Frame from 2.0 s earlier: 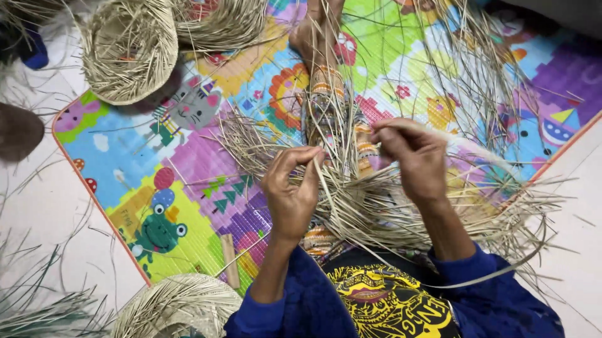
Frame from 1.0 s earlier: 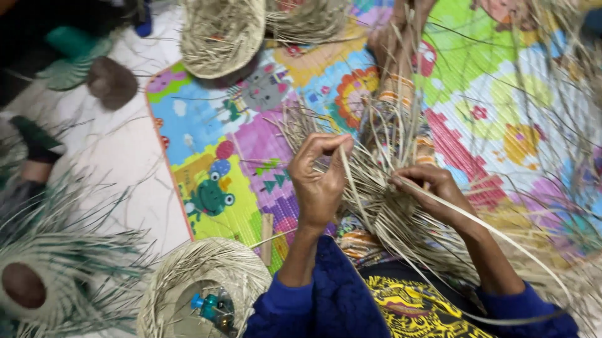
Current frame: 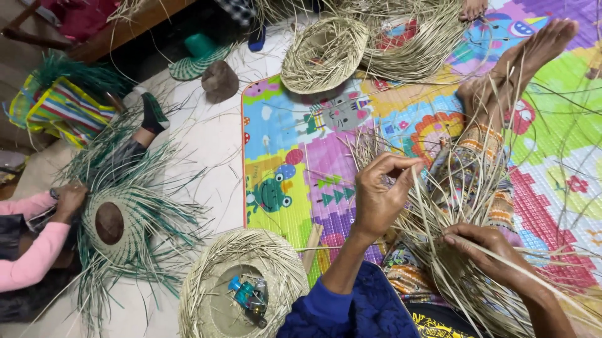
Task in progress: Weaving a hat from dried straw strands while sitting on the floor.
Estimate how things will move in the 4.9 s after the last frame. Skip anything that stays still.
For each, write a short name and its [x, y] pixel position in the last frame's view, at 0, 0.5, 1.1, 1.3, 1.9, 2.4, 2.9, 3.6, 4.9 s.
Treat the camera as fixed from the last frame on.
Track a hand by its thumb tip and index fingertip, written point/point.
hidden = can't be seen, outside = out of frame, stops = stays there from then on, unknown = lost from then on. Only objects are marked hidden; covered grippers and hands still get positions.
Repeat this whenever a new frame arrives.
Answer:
partly woven straw hat with loose strands: [453, 255] [453, 255] [453, 255] [453, 255] [453, 255] [453, 255] [453, 255] [453, 255] [431, 270]
long single straw strand: [522, 272] [536, 275] [544, 314] [417, 195] [502, 251] [461, 223] [454, 233] [367, 192] hidden
left hand: [420, 170]/[419, 166] [410, 169]/[409, 165] [378, 162]/[378, 159] [293, 152]/[294, 154] [358, 206]/[359, 197] [456, 222]/[457, 223] [450, 229]/[464, 222] [358, 181]/[367, 181] [420, 260]/[419, 256]
right hand: [450, 242]/[443, 246] [467, 239]/[458, 231] [488, 228]/[488, 223] [563, 235]/[565, 239] outside [466, 234]/[466, 220] [457, 240]/[460, 230] [463, 248]/[461, 245] [431, 258]/[438, 262]

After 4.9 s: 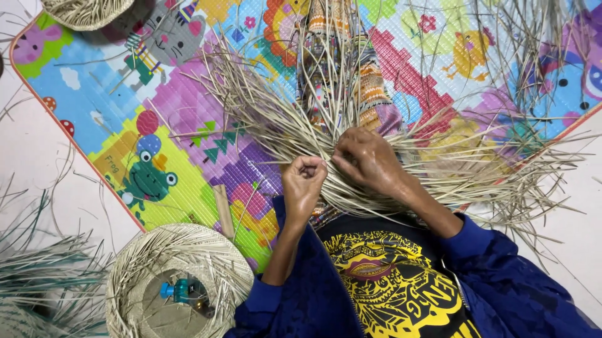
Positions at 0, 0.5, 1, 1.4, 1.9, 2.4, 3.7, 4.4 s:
left hand: [325, 167]/[323, 163] [325, 162]/[324, 160] [322, 168]/[319, 167] [321, 174]/[319, 170] [321, 176]/[319, 170] [320, 177]/[320, 174] [325, 179]/[324, 180] [324, 177]/[323, 178]
right hand: [335, 157]/[342, 156] [333, 154]/[340, 153] [331, 156]/[334, 154] [327, 164]/[329, 164] [324, 172]/[327, 168] [337, 179]/[336, 178] [342, 166]/[343, 158] [346, 188]/[346, 187]

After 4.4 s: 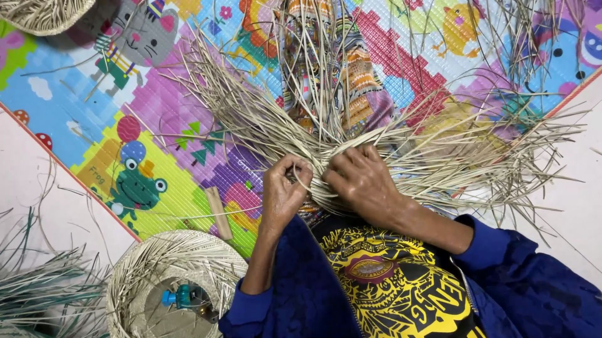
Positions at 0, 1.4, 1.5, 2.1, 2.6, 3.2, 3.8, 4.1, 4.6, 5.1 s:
partly woven straw hat with loose strands: [325, 169] [362, 134] [361, 133] [342, 131] [341, 145] [334, 160] [332, 159] [332, 155] [326, 151] [333, 146]
left hand: [310, 169]/[309, 170] [344, 143]/[341, 147] [340, 138]/[339, 136] [332, 136]/[320, 149] [295, 122]/[299, 131] [306, 173]/[296, 170] [320, 170]/[316, 182] [318, 167]/[314, 172] [322, 162]/[323, 157] [327, 158]/[322, 161]
right hand: [334, 177]/[334, 176] [369, 174]/[360, 153] [413, 171]/[398, 159] [442, 220]/[455, 193] [350, 176]/[359, 171] [341, 191]/[350, 189] [344, 189]/[354, 188] [340, 190]/[349, 186] [330, 157]/[323, 151] [335, 156]/[325, 147]

